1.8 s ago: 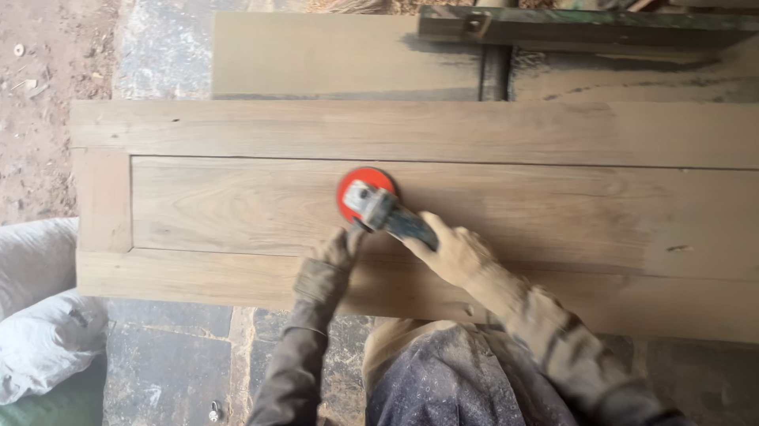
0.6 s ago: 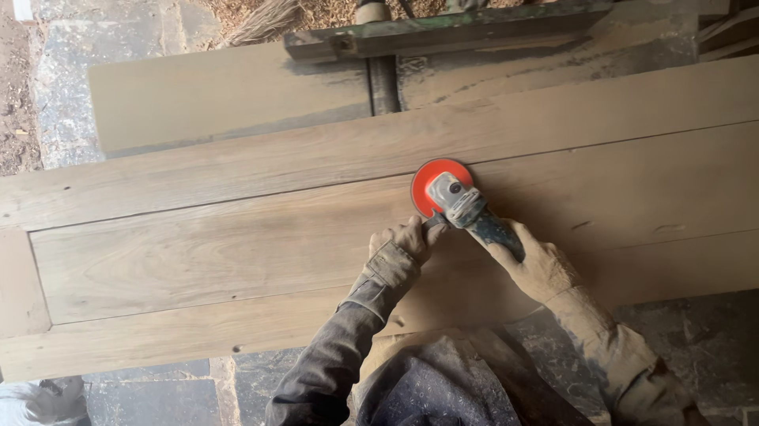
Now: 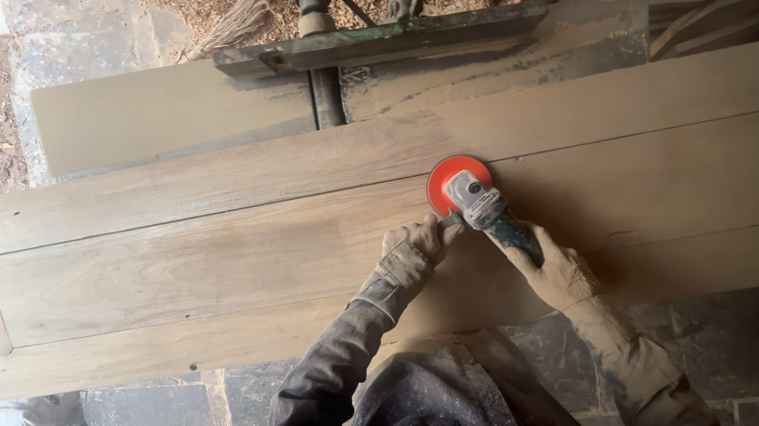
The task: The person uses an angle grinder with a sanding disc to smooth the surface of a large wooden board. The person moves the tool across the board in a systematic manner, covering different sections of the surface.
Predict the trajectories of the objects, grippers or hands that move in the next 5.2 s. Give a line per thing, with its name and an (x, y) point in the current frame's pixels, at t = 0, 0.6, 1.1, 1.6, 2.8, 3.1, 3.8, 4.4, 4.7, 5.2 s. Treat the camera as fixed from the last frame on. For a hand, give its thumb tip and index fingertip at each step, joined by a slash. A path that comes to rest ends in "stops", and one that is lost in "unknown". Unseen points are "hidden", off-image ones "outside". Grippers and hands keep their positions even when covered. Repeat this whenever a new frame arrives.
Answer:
angle grinder with red sanding disc: (484, 208) (577, 212) (370, 286) (328, 309) (541, 284) (380, 335) (340, 320) (431, 299) (488, 296) (573, 298)
left hand: (464, 229)/(432, 231) (542, 223)/(509, 223) (343, 327)/(339, 315) (313, 346)/(302, 343) (495, 297)/(481, 285) (364, 388)/(351, 355) (325, 346)/(311, 355) (408, 317)/(387, 322) (462, 319)/(437, 317) (549, 316)/(516, 305)
right hand: (511, 251)/(525, 222) (591, 260)/(616, 242) (404, 324)/(423, 291) (365, 343)/(381, 299) (565, 341)/(582, 314) (421, 380)/(428, 326) (372, 363)/(388, 316) (458, 351)/(476, 309) (512, 347)/(529, 320) (584, 348)/(613, 329)

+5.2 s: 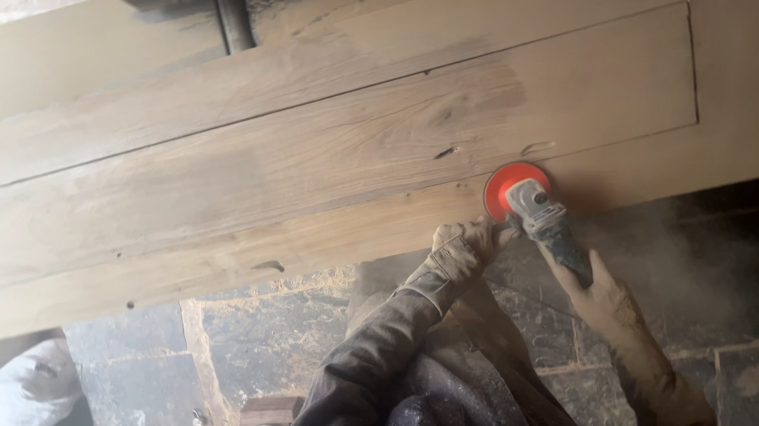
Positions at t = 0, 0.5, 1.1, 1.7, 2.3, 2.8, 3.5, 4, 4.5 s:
angle grinder with red sanding disc: (543, 219) (371, 253) (456, 262) (504, 259) (501, 250) (557, 226) (548, 177) (466, 139) (539, 101)
left hand: (514, 234)/(484, 230) (345, 300)/(344, 278) (434, 289)/(415, 283) (495, 321)/(467, 288) (472, 291)/(471, 269) (533, 246)/(504, 245) (526, 189)/(494, 190) (427, 180)/(438, 157) (489, 149)/(506, 120)
right hand: (560, 270)/(592, 253) (406, 289)/(419, 252) (483, 303)/(492, 270) (539, 305)/(551, 266) (535, 293)/(545, 263) (585, 280)/(598, 249) (570, 224)/(586, 202) (501, 172)/(512, 146) (542, 129)/(556, 100)

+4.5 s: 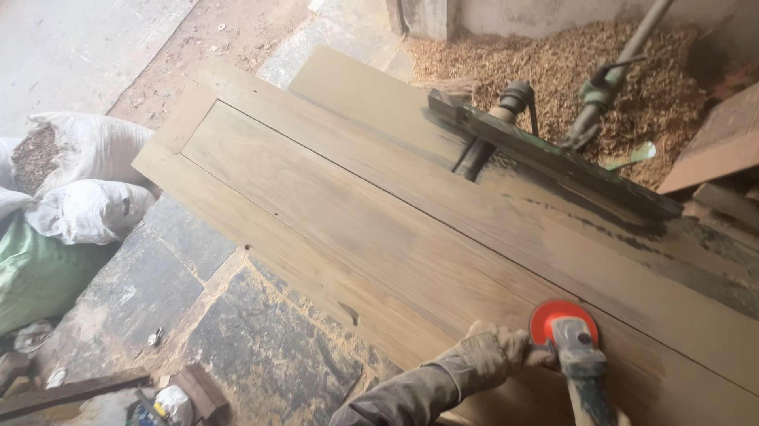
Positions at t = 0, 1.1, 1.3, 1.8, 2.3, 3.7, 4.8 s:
angle grinder with red sanding disc: (581, 361) (385, 257) (373, 231) (317, 119) (274, 65) (214, 197) (157, 159)
left hand: (517, 356)/(546, 350) (345, 260)/(334, 260) (339, 238)/(327, 243) (283, 140)/(297, 129) (254, 72)/(254, 92) (193, 217)/(193, 231) (131, 151)/(134, 151)
right hand: (567, 381)/(596, 370) (385, 314)/(419, 281) (372, 282)/(404, 250) (323, 153)/(344, 128) (285, 92)/(303, 73) (217, 224)/(233, 191) (135, 188)/(168, 190)

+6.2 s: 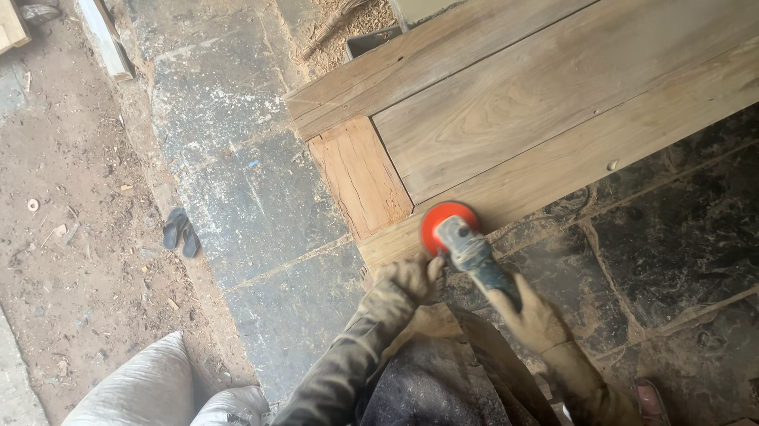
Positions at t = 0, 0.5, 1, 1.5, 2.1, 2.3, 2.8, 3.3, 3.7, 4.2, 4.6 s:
angle grinder with red sanding disc: (470, 252) (433, 280) (399, 296) (409, 296) (503, 288) (457, 292) (363, 305) (306, 259) (314, 280) (350, 317) (394, 351)
left hand: (438, 262)/(424, 260) (404, 296)/(385, 287) (371, 307)/(355, 302) (381, 302)/(365, 282) (450, 290)/(452, 263) (432, 300)/(434, 266) (328, 305)/(314, 300) (269, 257)/(257, 250) (285, 274)/(275, 264) (323, 310)/(306, 293) (373, 336)/(357, 315)
right hand: (499, 291)/(508, 279) (460, 320)/(469, 307) (413, 338)/(429, 318) (420, 340)/(435, 327) (504, 327)/(511, 324) (464, 339)/(471, 338) (367, 354)/(387, 335) (301, 312)/(330, 298) (304, 331)/(335, 318) (335, 368)/(359, 358) (368, 394)/(384, 389)

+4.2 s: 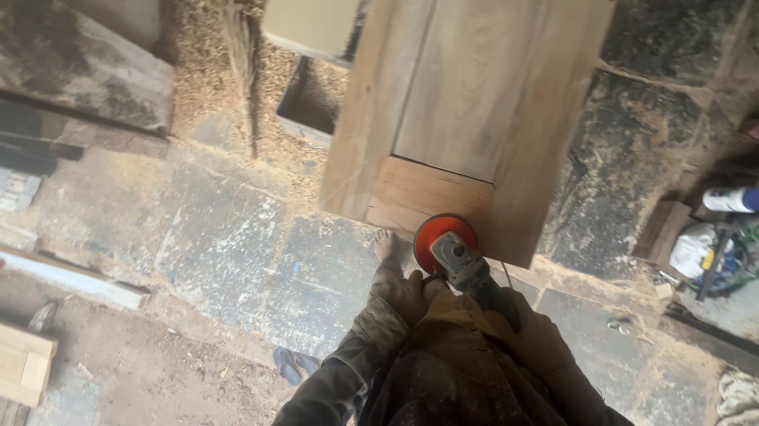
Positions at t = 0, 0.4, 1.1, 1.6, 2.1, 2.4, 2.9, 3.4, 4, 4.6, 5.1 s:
angle grinder with red sanding disc: (466, 270) (526, 262) (358, 198) (428, 207) (504, 214) (423, 200) (374, 181) (388, 184) (436, 187) (507, 188) (513, 176)
left hand: (442, 285)/(417, 284) (497, 268)/(470, 263) (335, 223)/(322, 224) (403, 219)/(389, 217) (461, 222)/(446, 216) (397, 209)/(384, 211) (345, 196)/(332, 200) (361, 196)/(345, 201) (407, 192)/(398, 192) (464, 183)/(481, 168) (455, 165)/(490, 156)
right hand: (492, 316)/(503, 291) (536, 311)/(546, 295) (385, 227)/(401, 204) (448, 249)/(465, 228) (508, 272)/(506, 251) (450, 244)/(464, 225) (395, 211)/(408, 192) (409, 222)/(427, 203) (452, 227)/(468, 215) (510, 253)/(503, 226) (514, 244)/(528, 217)

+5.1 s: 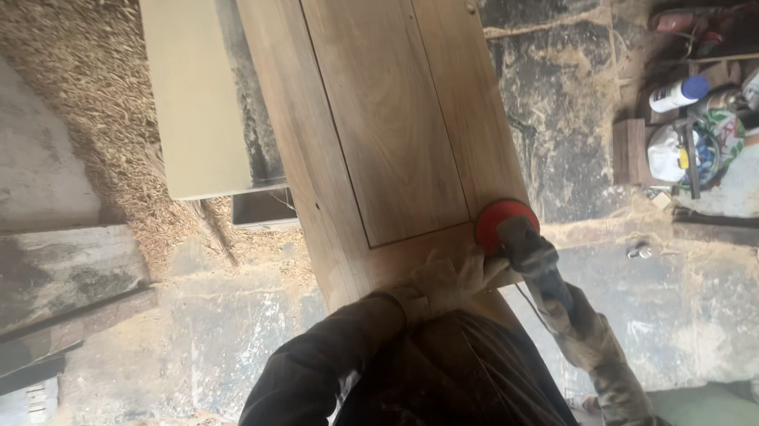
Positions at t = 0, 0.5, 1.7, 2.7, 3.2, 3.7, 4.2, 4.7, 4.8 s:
angle grinder with red sanding disc: (533, 256) (535, 241) (384, 347) (352, 374) (355, 301) (364, 410) (415, 382) (372, 352) (373, 335)
left hand: (476, 269)/(508, 255) (478, 259)/(511, 243) (372, 373)/(370, 367) (351, 407)/(350, 406) (347, 338)/(341, 334) outside (395, 413)/(380, 408) (360, 364)/(345, 355) (357, 352)/(340, 344)
right hand: (555, 313)/(559, 284) (551, 296)/(550, 274) (429, 361)/(422, 319) (398, 386)/(392, 338) (390, 329)/(397, 292) outside/(404, 395) (455, 421)/(456, 376) (407, 389)/(414, 359) (404, 374)/(413, 344)

